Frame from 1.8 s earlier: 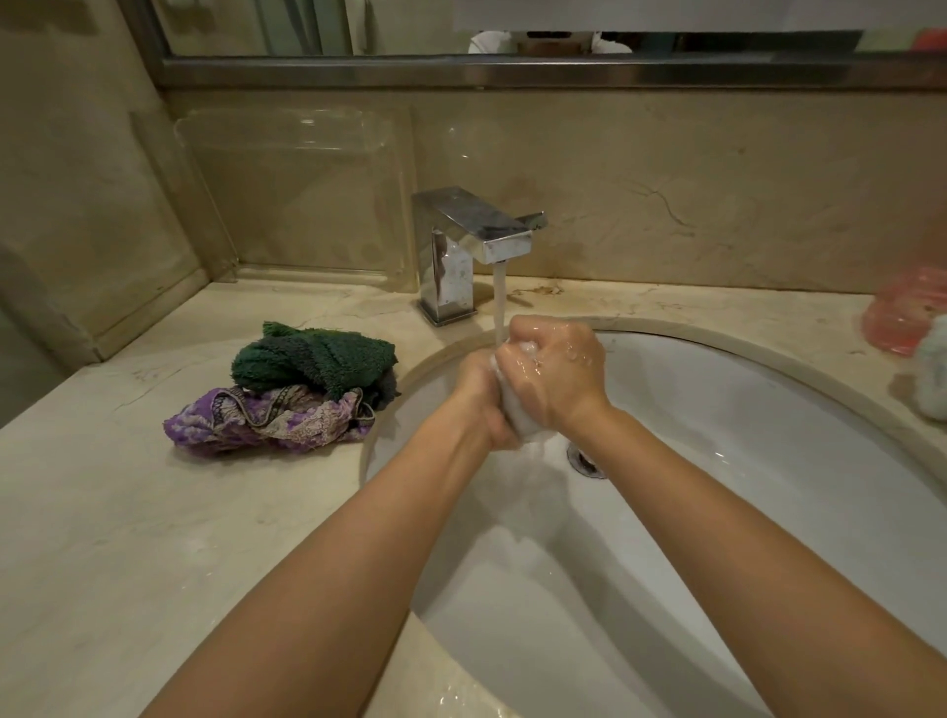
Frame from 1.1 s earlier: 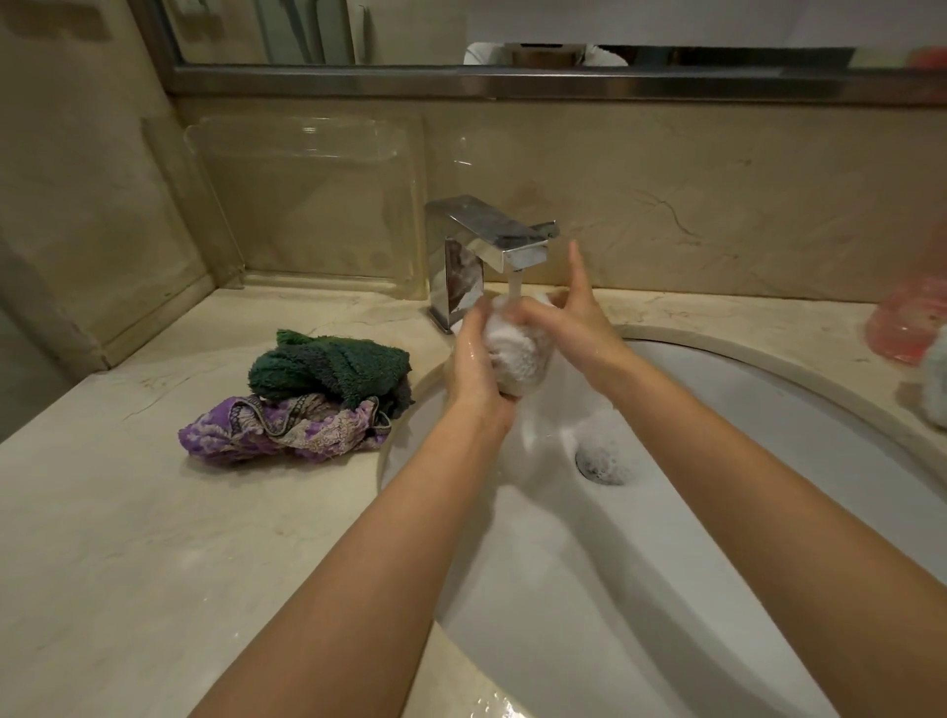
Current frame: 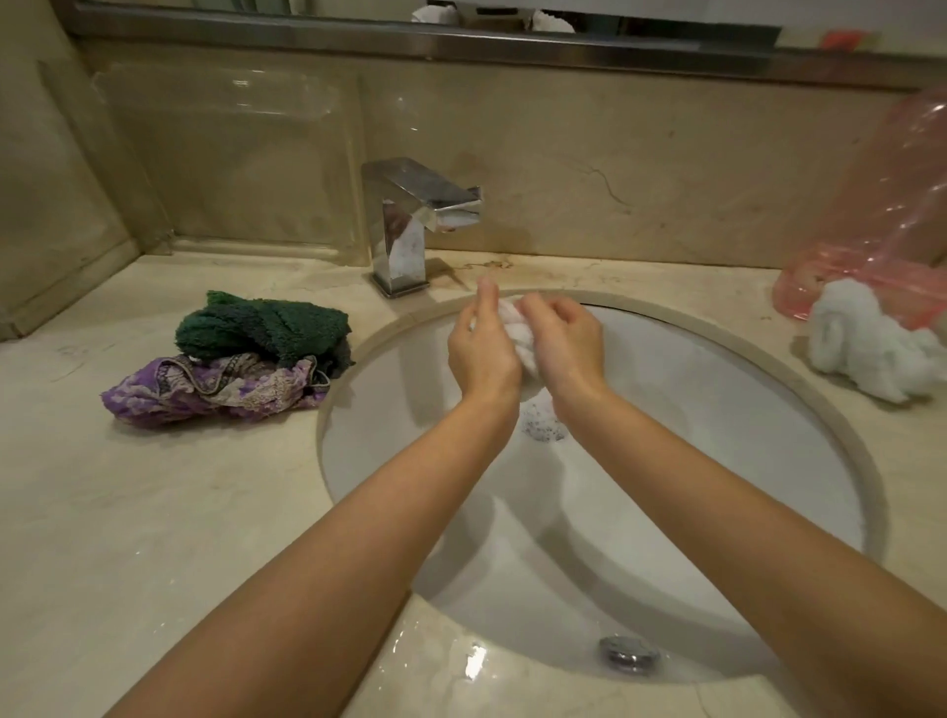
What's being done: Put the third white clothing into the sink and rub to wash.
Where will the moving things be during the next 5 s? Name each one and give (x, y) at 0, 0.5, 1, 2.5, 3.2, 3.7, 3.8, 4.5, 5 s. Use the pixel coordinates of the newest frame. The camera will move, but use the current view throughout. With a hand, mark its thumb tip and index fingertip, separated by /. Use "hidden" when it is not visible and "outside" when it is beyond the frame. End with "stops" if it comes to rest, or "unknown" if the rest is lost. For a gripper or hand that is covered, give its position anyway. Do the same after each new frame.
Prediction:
white cloth: (519, 338) (564, 335) (575, 363) (751, 322) (741, 279) (653, 318) (669, 336) (679, 370) (594, 321)
left hand: (489, 283)/(516, 302) (558, 286)/(578, 296) (573, 335)/(591, 336) (744, 385)/(692, 303) (735, 407)/(694, 354) (632, 269)/(662, 228) (647, 283)/(677, 247) (592, 360)/(688, 235) (563, 299)/(568, 287)
right hand: (516, 304)/(513, 316) (576, 258)/(583, 283) (583, 304)/(587, 315) (924, 54)/(909, 98) outside (732, 360)/(692, 326) (755, 346)/(656, 288) (634, 380)/(624, 375) (572, 352)/(582, 318)

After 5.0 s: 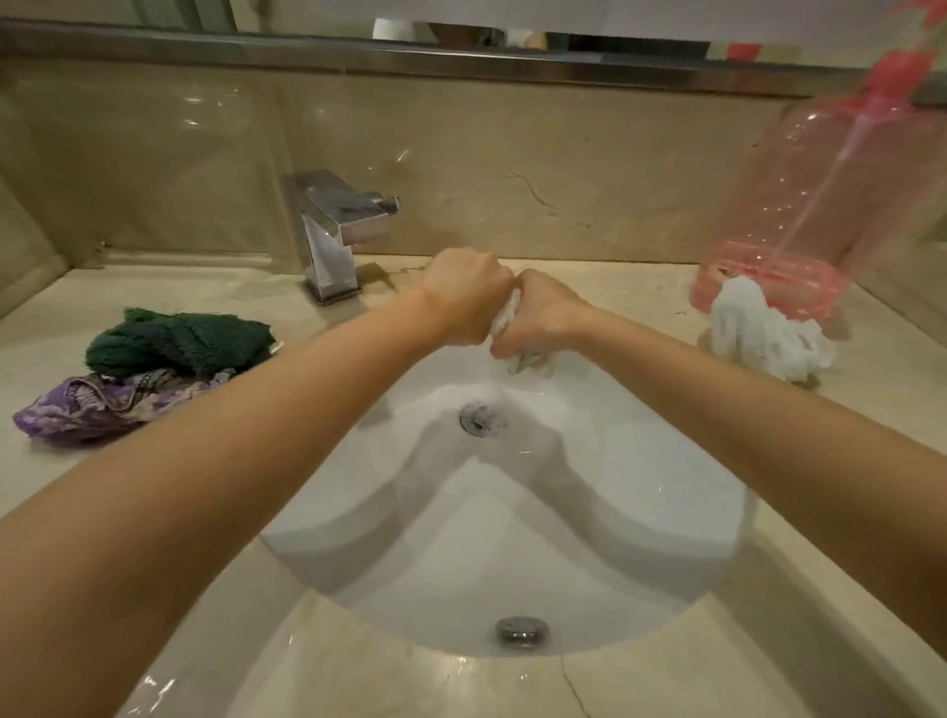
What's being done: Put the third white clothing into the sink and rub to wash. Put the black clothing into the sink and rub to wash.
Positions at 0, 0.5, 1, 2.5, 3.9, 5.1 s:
white cloth: (512, 323) (499, 340) (508, 396) (581, 392) (814, 382) (749, 388)
left hand: (482, 303)/(488, 291) (474, 367)/(487, 357) (489, 430)/(493, 362) (537, 424)/(552, 390) (735, 408)/(788, 361) (137, 335)/(155, 297)
right hand: (491, 353)/(503, 320) (513, 372)/(507, 302) (502, 444)/(519, 418) (619, 405)/(610, 368) (838, 410)/(843, 339) (355, 409)/(323, 419)

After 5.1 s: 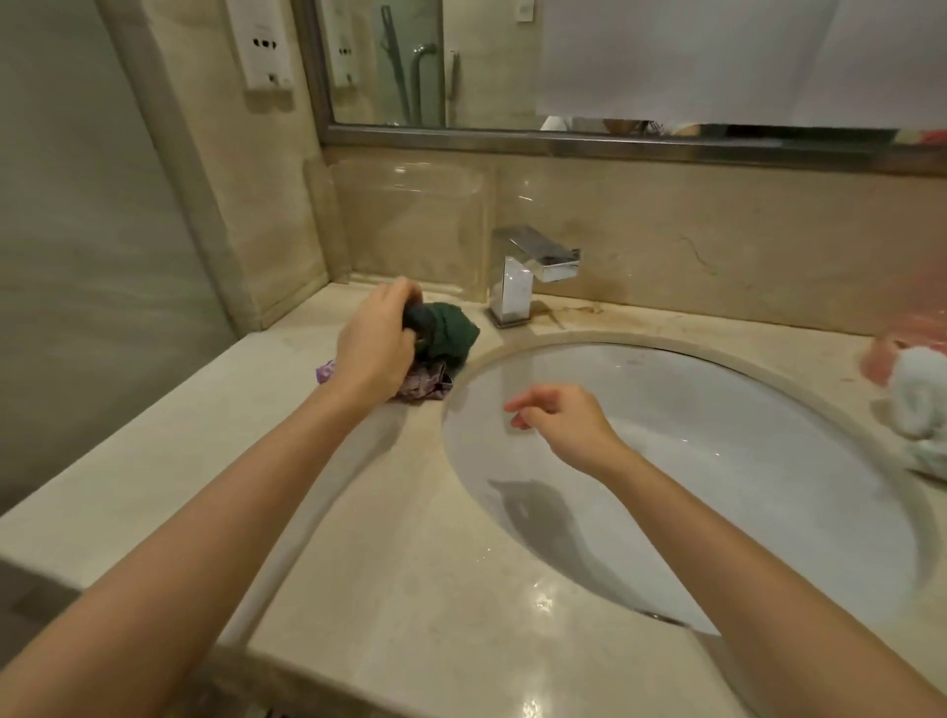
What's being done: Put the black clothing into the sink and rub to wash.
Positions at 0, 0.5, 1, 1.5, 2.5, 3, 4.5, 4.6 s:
black cloth: (438, 332) (557, 347) (556, 344) (561, 374) (552, 372) (559, 393) (543, 384) (544, 387)
left hand: (398, 328)/(412, 304) (540, 343)/(547, 353) (538, 329)/(539, 330) (538, 357)/(526, 326) (506, 330)/(526, 334) (561, 327)/(555, 337) (531, 298)/(551, 317) (531, 296)/(553, 317)
right hand: (528, 409)/(505, 411) (605, 358)/(594, 299) (585, 306)/(572, 257) (570, 329)/(565, 338) (563, 312)/(546, 331) (556, 325)/(551, 314) (548, 338)/(543, 332) (543, 344)/(540, 333)

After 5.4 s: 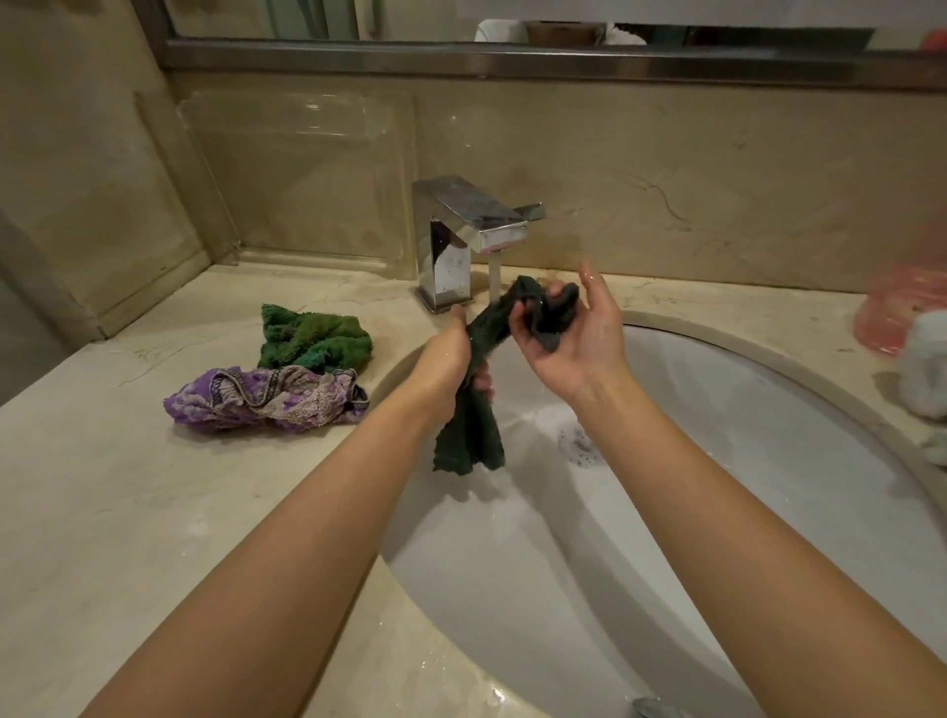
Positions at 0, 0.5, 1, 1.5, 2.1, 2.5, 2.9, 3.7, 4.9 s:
black cloth: (485, 363) (493, 369) (503, 367) (489, 366) (487, 345) (503, 389) (524, 387) (513, 376) (503, 380)
left hand: (461, 305)/(495, 353) (484, 307)/(493, 312) (483, 300)/(489, 319) (469, 323)/(493, 343) (514, 312)/(462, 283) (486, 326)/(485, 322) (539, 338)/(541, 341) (462, 288)/(469, 339) (496, 307)/(472, 287)
right hand: (567, 266)/(550, 294) (510, 350)/(463, 369) (511, 314)/(489, 338) (503, 294)/(488, 336) (510, 334)/(507, 340) (550, 311)/(528, 310) (565, 292)/(543, 293) (539, 316)/(523, 319) (540, 339)/(534, 338)

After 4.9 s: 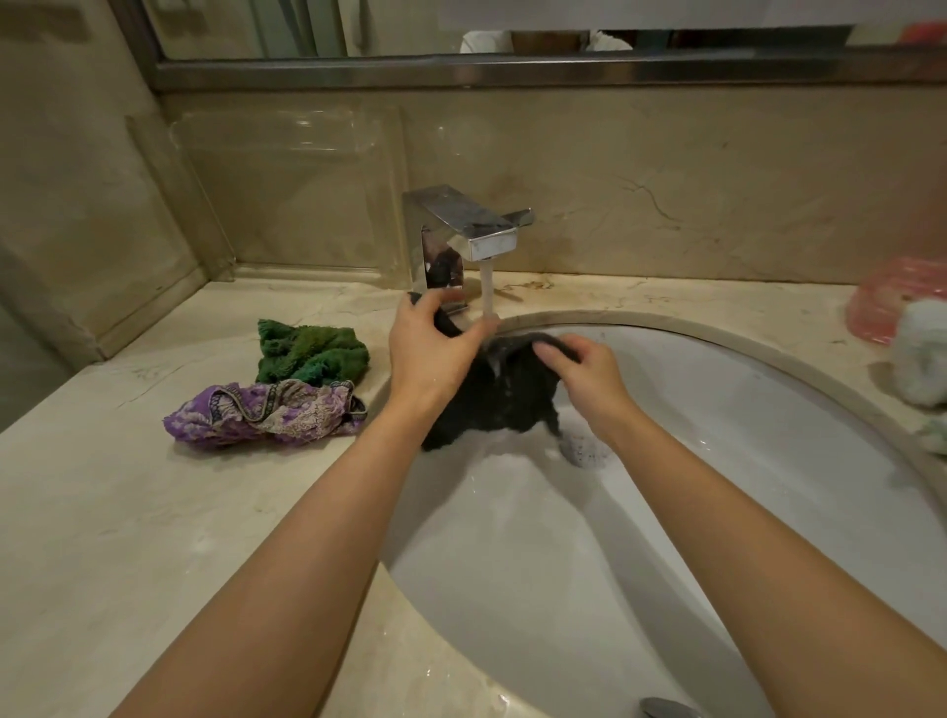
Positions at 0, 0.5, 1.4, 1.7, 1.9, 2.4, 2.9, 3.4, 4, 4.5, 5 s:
black cloth: (500, 385) (541, 384) (521, 363) (495, 360) (468, 363) (498, 342) (513, 378) (489, 365) (501, 380) (486, 400) (505, 358)
left hand: (489, 313)/(465, 294) (516, 346)/(503, 362) (474, 300)/(473, 333) (437, 289)/(446, 306) (410, 281)/(440, 301) (451, 294)/(469, 313) (470, 316)/(526, 360) (449, 304)/(500, 339) (499, 316)/(501, 337) (487, 350)/(506, 373) (500, 308)/(486, 302)
right hand: (535, 343)/(529, 342) (586, 300)/(567, 326) (576, 328)/(568, 316) (534, 323)/(533, 316) (507, 340)/(491, 337) (544, 311)/(522, 310) (494, 318)/(501, 312) (531, 342)/(516, 352) (507, 334)/(496, 354) (500, 311)/(482, 352) (514, 322)/(475, 348)

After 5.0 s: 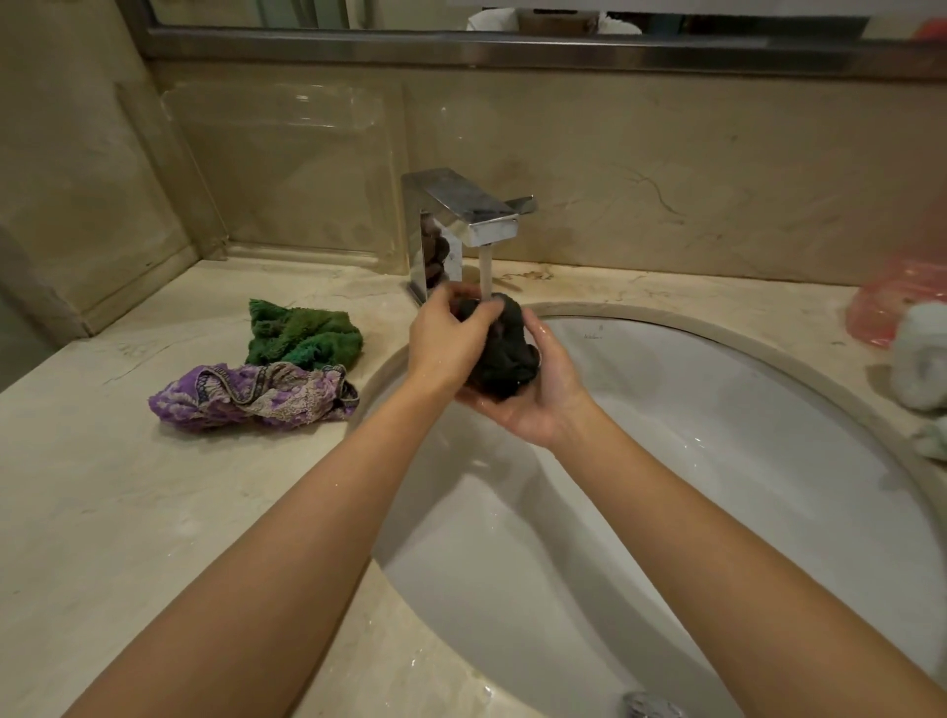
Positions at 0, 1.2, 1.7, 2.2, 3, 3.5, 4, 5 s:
black cloth: (502, 348) (484, 359) (502, 321) (487, 328) (510, 344) (541, 352) (476, 328) (522, 368)
left hand: (498, 297)/(484, 290) (427, 282)/(465, 296) (493, 293)/(482, 301) (456, 275)/(464, 291) (422, 272)/(463, 287) (538, 402)/(531, 383) (445, 260)/(481, 279) (496, 379)/(544, 306)
right hand: (513, 312)/(471, 337) (474, 299)/(465, 330) (504, 288)/(481, 288) (515, 324)/(512, 312) (586, 313)/(568, 308) (576, 298)/(557, 291) (517, 330)/(486, 339) (503, 413)/(510, 383)

